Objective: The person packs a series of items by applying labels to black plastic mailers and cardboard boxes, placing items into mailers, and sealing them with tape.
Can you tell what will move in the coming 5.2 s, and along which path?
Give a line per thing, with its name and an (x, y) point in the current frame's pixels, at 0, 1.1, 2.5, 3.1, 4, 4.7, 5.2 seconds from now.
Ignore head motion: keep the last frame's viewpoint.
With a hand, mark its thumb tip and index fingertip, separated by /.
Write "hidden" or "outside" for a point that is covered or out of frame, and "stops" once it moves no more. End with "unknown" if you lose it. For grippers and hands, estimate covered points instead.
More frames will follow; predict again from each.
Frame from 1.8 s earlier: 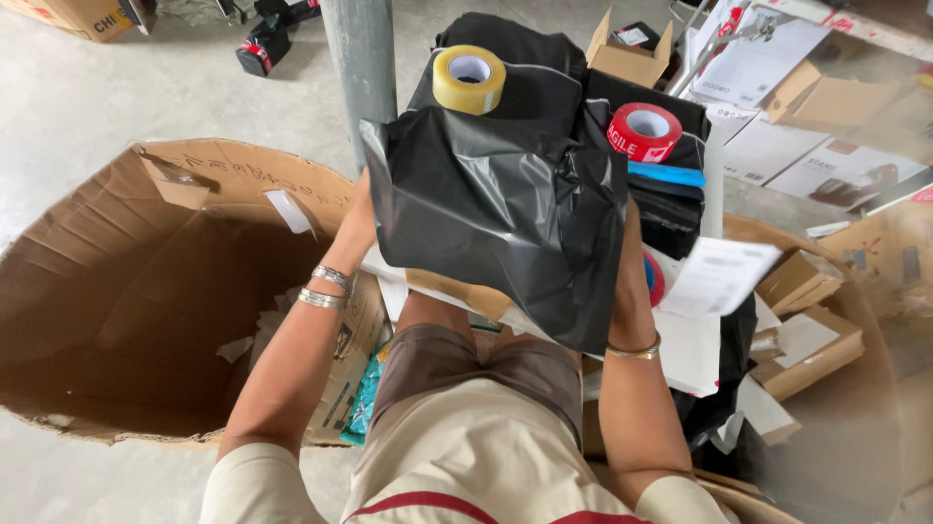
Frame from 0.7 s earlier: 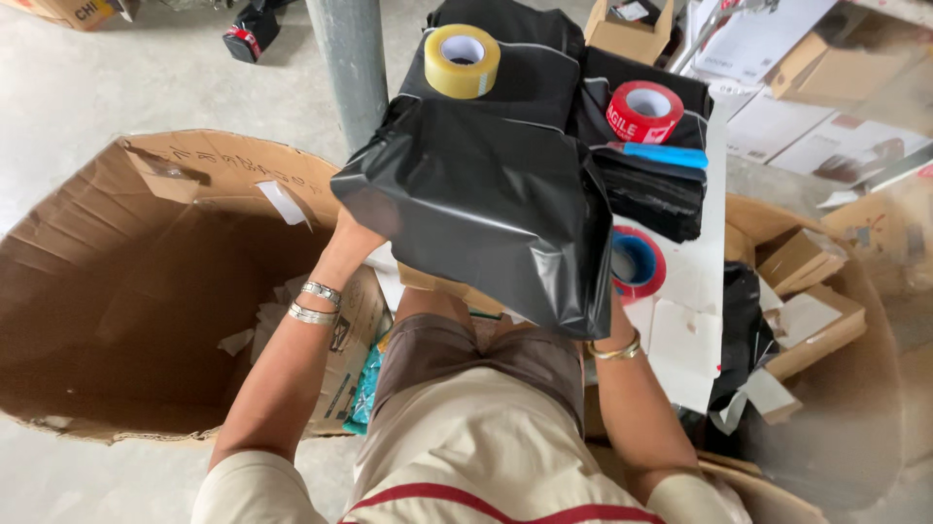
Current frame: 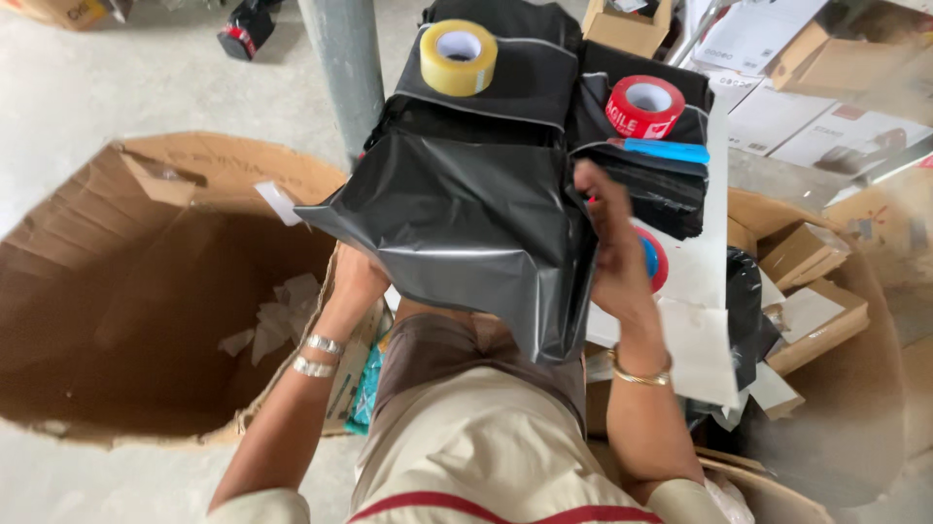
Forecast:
black plastic mailer: (466, 233) (493, 192) (457, 168) (500, 196) (515, 137) (465, 176) (462, 189)
small cardboard box: hidden hidden (463, 261) (504, 102) hidden hidden hidden
left hand: (397, 247)/(391, 236) (395, 240)/(398, 218) (407, 281)/(393, 279) (344, 94)/(339, 127) outside/(352, 43) (383, 292)/(376, 309) (372, 296)/(369, 250)

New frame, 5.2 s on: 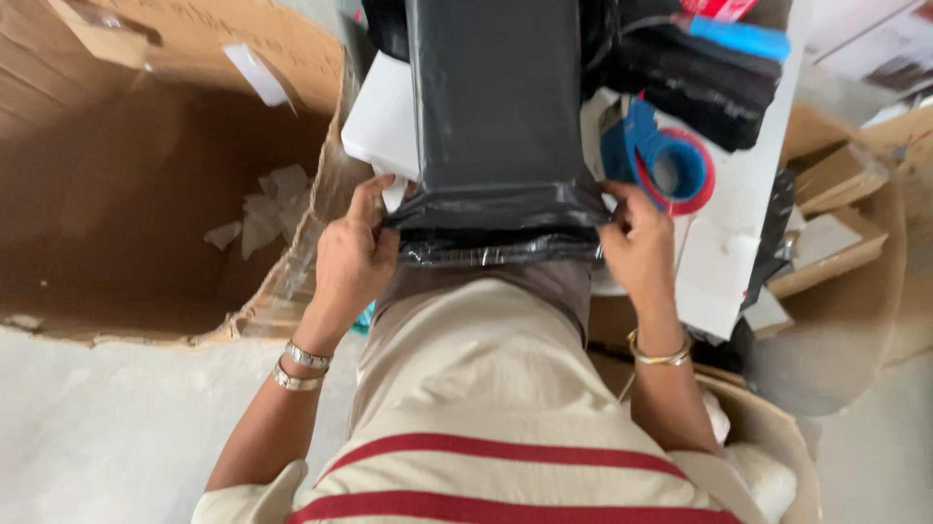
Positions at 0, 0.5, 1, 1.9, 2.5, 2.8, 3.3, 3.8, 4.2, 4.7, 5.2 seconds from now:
black plastic mailer: (499, 109) (519, 112) (509, 110) (509, 115) (501, 98) (493, 84) (490, 72) (498, 69) (486, 66) (514, 82) (536, 105)
blue tape dispenser with red tape: (659, 163) (659, 163) (659, 163) (659, 163) (659, 163) (659, 163) (659, 163) (659, 163) (659, 163) (659, 163) (648, 185)
left hand: (385, 233)/(382, 178) (396, 233)/(384, 184) (387, 230)/(377, 218) (392, 263)/(427, 238) (383, 247)/(415, 217) (372, 223)/(395, 202) (382, 197)/(386, 186) (378, 184)/(370, 181) (389, 144)/(385, 115) (468, 96)/outside (565, 104)/outside
right hand: (610, 223)/(607, 189) (435, 254)/(437, 243) (449, 280)/(456, 272) (644, 281)/(612, 255) (625, 229)/(599, 207) (621, 210)/(610, 194) (605, 176)/(604, 174) (607, 186)/(606, 187) (561, 161)/(575, 148) (510, 208)/(512, 177) (633, 217)/(688, 143)

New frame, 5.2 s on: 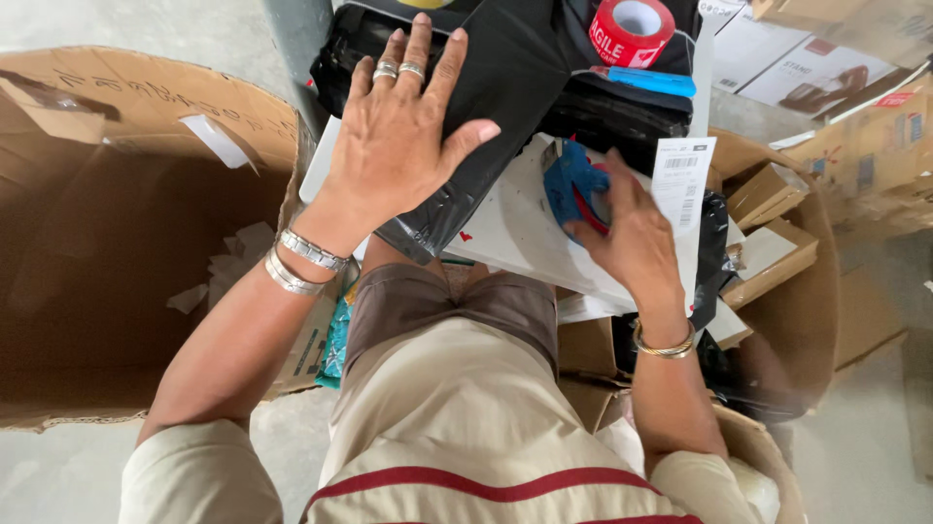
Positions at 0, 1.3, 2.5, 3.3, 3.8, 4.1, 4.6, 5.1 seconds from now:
black plastic mailer: (466, 124) (458, 100) (458, 108) (446, 115) (445, 98) (416, 73) (419, 91) (383, 91)
blue tape dispenser with red tape: (580, 189) (617, 229) (516, 256) (539, 286) (583, 244) (565, 241) (515, 242) (632, 163)
left hand: (489, 120)/(451, 26) (502, 132)/(509, 145) (458, 246)/(402, 125) (297, 147)/(353, 148) (335, 163)/(304, 124) (428, 227)/(435, 137) (438, 228)/(443, 205) (401, 201)/(305, 118)
right hand: (574, 221)/(611, 149) (633, 278)/(672, 182) (525, 287)/(553, 239) (544, 320)/(568, 272) (565, 273)/(575, 199) (545, 271)/(556, 195) (514, 269)/(500, 208) (572, 212)/(590, 158)

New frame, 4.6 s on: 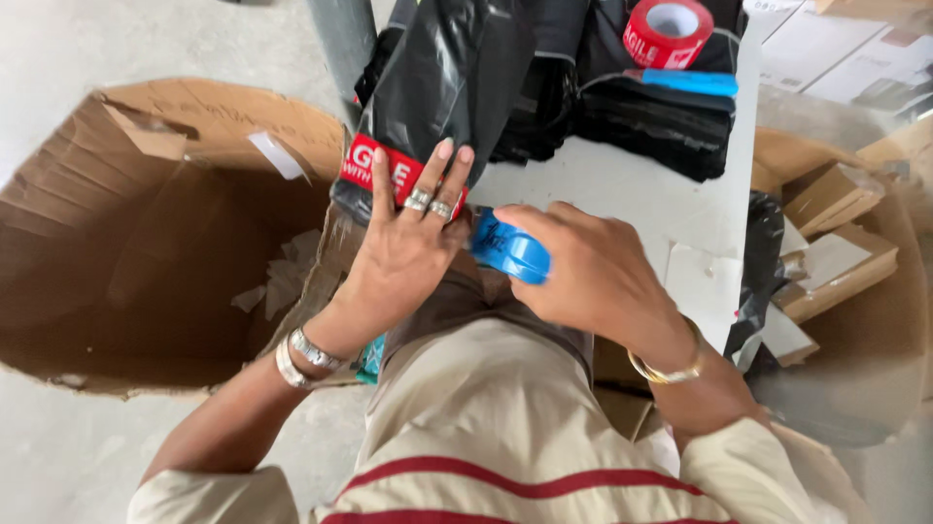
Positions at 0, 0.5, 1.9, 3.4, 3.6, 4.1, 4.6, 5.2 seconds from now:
black plastic mailer: (434, 99) (400, 101) (451, 165) (433, 177) stops
blue tape dispenser with red tape: (513, 247) (655, 162) (617, 203) stops
white shipping label: (703, 291) (703, 291) (701, 294) (530, 158) (554, 163) (545, 178) (541, 185) (501, 271)
left hand: (454, 233)/(459, 210) (417, 207)/(324, 129) (439, 154)/(395, 87) (536, 223)/(524, 192) (536, 227)/(524, 196) (538, 236)/(528, 202) (535, 234)/(527, 203) (530, 242)/(542, 224)
right hand: (529, 274)/(514, 213) (592, 216)/(610, 160) (678, 311)/(737, 266) (553, 252)/(559, 245) (549, 253)/(553, 246) (558, 242)/(557, 237) (556, 240)/(552, 237) (549, 235)/(551, 232)

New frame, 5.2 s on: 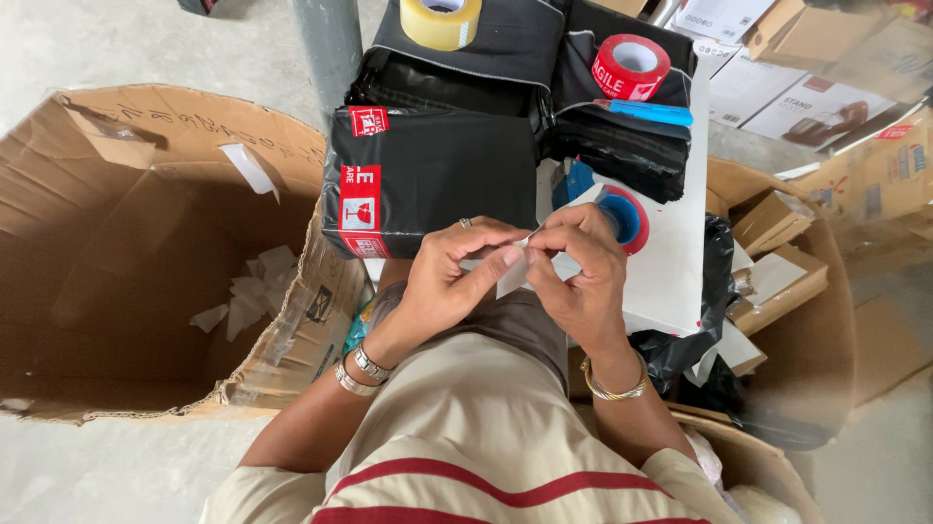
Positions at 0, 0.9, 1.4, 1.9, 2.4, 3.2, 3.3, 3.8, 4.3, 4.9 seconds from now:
white shipping label: (518, 265) (456, 150) (441, 159) (431, 161) (433, 164) (437, 167) (438, 166) (433, 168) stops
white label backing paper: hidden hidden (543, 130) (532, 129) (515, 130) (514, 114) (518, 107) (528, 109) (513, 205) (609, 190)
left hand: (516, 254)/(527, 239) (374, 184)/(384, 183) (416, 201)/(425, 174) (496, 184)/(486, 119) (502, 191)/(488, 119) (506, 191)/(486, 115) (507, 193)/(486, 114) (510, 192)/(478, 114) (499, 198)/(477, 114) (507, 198)/(474, 114)
right hand: (532, 249)/(535, 246) (550, 153)/(547, 114) (644, 122)/(641, 110) (548, 151)/(557, 113) (560, 121)/(547, 107) (545, 76)/(544, 73) (544, 76)/(544, 73) (566, 111)/(567, 91) (515, 187)/(516, 184) (607, 142)/(614, 136)

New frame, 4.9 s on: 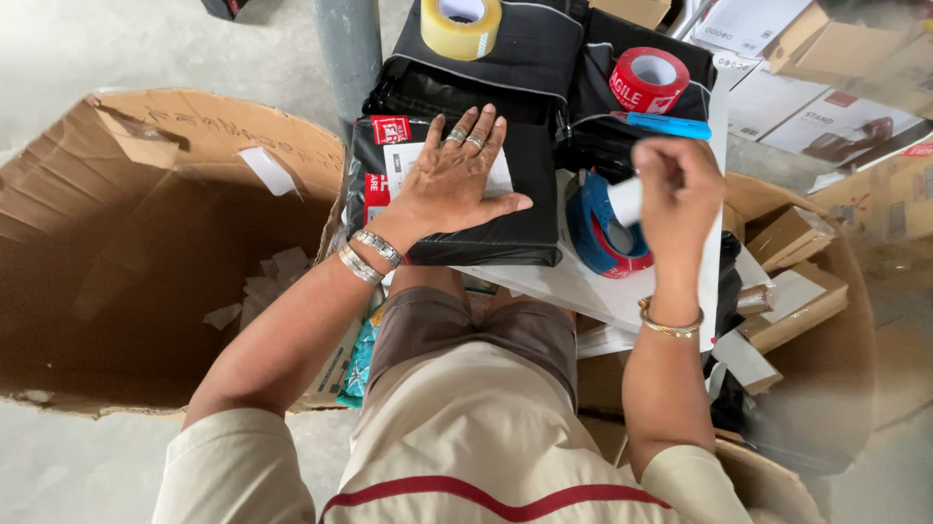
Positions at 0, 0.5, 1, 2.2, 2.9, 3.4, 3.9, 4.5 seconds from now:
black plastic mailer: (456, 192) (481, 190) (491, 194) hidden hidden hidden hidden hidden
white label backing paper: (627, 199) hidden hidden (546, 236) (517, 236) (444, 192) (300, 189) hidden
left hand: (525, 203)/(495, 120) (446, 154)/(439, 109) (436, 148)/(408, 92) (138, 123)/(32, 14) (510, 260)/(511, 202) (402, 188)/(412, 186) (275, 191)/(272, 179) (702, 351)/(750, 335)
right hand: (627, 152)/(635, 146) (514, 161)/(552, 116) (521, 152)/(550, 119) (536, 230)/(528, 215) (554, 226)/(549, 206) (550, 244)/(544, 226) (540, 247)/(539, 236) (729, 335)/(733, 315)

